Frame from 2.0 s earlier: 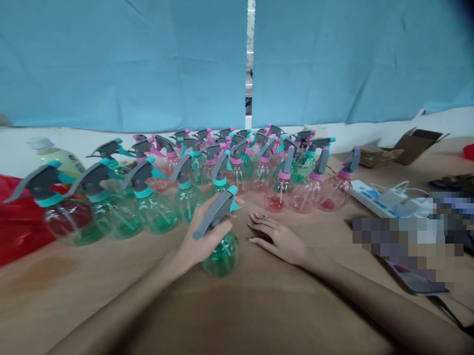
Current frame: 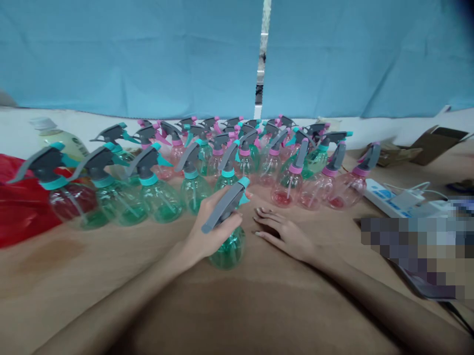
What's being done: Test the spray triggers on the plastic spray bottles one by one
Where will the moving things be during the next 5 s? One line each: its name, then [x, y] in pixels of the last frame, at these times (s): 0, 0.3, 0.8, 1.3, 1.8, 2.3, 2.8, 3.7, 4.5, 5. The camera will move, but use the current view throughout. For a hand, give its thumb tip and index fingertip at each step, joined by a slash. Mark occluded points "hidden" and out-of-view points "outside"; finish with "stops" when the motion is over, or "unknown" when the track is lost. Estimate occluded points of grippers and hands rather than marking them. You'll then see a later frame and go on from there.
left hand: [239, 214]/[249, 199] [238, 213]/[246, 204] [237, 213]/[245, 209] [238, 215]/[250, 198] [238, 214]/[250, 198] [238, 214]/[250, 196] [237, 214]/[246, 207] [239, 211]/[249, 195] [238, 212]/[245, 201] [238, 212]/[244, 208]

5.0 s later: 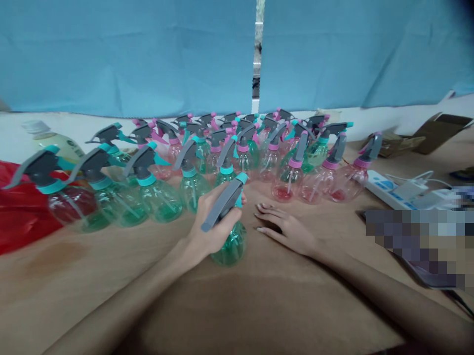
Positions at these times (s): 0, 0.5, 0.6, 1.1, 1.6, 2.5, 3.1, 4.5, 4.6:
green spray bottle with grey and teal trigger head: [227, 231] [228, 229] [228, 229] [228, 229] [228, 229] [229, 229] [253, 206] [260, 180] [260, 180]
left hand: [237, 209]/[244, 205] [238, 207]/[245, 199] [239, 208]/[246, 196] [240, 207]/[249, 190] [238, 207]/[245, 200] [241, 205]/[246, 193] [272, 179]/[272, 173] [256, 242]/[270, 245] [257, 244]/[268, 247]

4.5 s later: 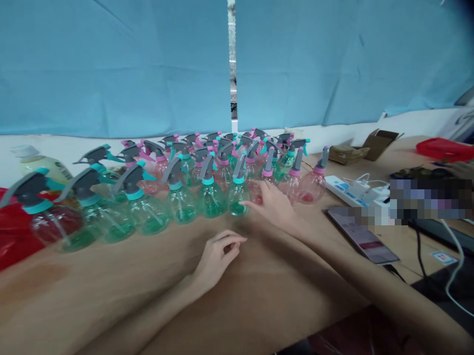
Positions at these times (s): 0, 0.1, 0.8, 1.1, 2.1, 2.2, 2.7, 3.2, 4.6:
pink spray bottle with grey and pink trigger head: [264, 182] [264, 182] [266, 184] [269, 188] [255, 221] [250, 224] [241, 230] [242, 233] [217, 247]
left hand: [238, 243]/[249, 245] [239, 245]/[249, 247] [243, 237]/[249, 239] [245, 220]/[247, 223] [230, 234]/[223, 241] [221, 230]/[222, 234] [221, 246]/[207, 255] [217, 241]/[218, 249] [229, 228]/[235, 211]
right hand: [241, 202]/[250, 182] [253, 198]/[261, 186] [260, 185]/[271, 176] [265, 191]/[274, 182] [247, 233]/[262, 217] [240, 236]/[257, 219] [231, 243]/[249, 225] [236, 255]/[244, 226] [244, 235]/[239, 226]

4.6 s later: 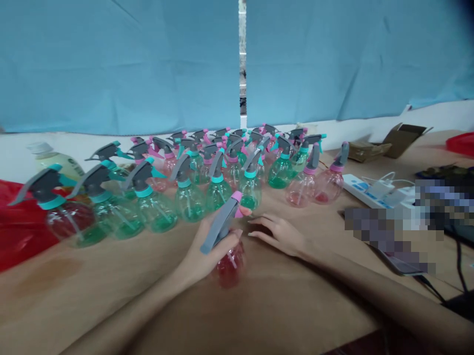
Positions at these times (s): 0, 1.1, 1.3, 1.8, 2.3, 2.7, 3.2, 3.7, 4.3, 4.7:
left hand: [240, 229]/[247, 210] [240, 231]/[245, 216] [241, 230]/[245, 212] [240, 230]/[246, 210] [242, 231]/[246, 222] [241, 231]/[243, 230] [241, 228]/[247, 212] [239, 229]/[244, 213] [237, 229]/[243, 217] [236, 230]/[244, 224]

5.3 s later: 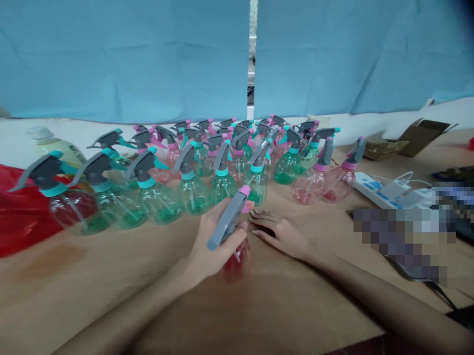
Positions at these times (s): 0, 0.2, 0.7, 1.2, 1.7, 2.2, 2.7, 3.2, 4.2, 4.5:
pink spray bottle with grey and pink trigger head: [233, 244] [233, 244] [232, 244] [233, 245] [233, 245] [231, 246] [226, 246] [215, 235] stops
left hand: [242, 223]/[250, 212] [243, 225]/[251, 211] [244, 224]/[250, 212] [244, 223]/[251, 210] [245, 222]/[251, 211] [244, 223]/[245, 225] [241, 223]/[248, 211] [229, 212]/[235, 203] [227, 213]/[232, 213] [230, 209]/[235, 206]

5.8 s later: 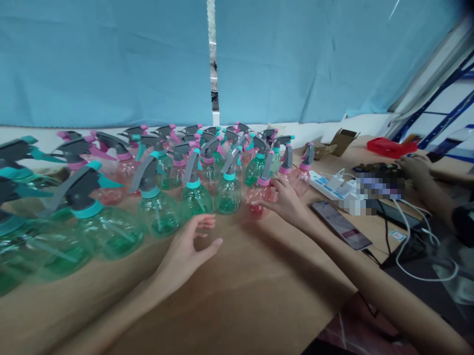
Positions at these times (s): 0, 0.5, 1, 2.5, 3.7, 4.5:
pink spray bottle with grey and pink trigger head: [261, 193] [256, 183] stops
pink spray bottle with grey and pink trigger head: [283, 177] [283, 177] [283, 177] [250, 225] [177, 266] [176, 267]
left hand: [218, 238]/[214, 221] [216, 242]/[214, 228] [212, 248]/[211, 235] [259, 218]/[250, 193] [188, 234]/[192, 213] [185, 235]/[193, 227]
right hand: [256, 201]/[262, 185] [254, 188]/[258, 179] [264, 184]/[267, 175] [237, 243]/[246, 215] [218, 255]/[206, 243] [218, 254]/[206, 243]

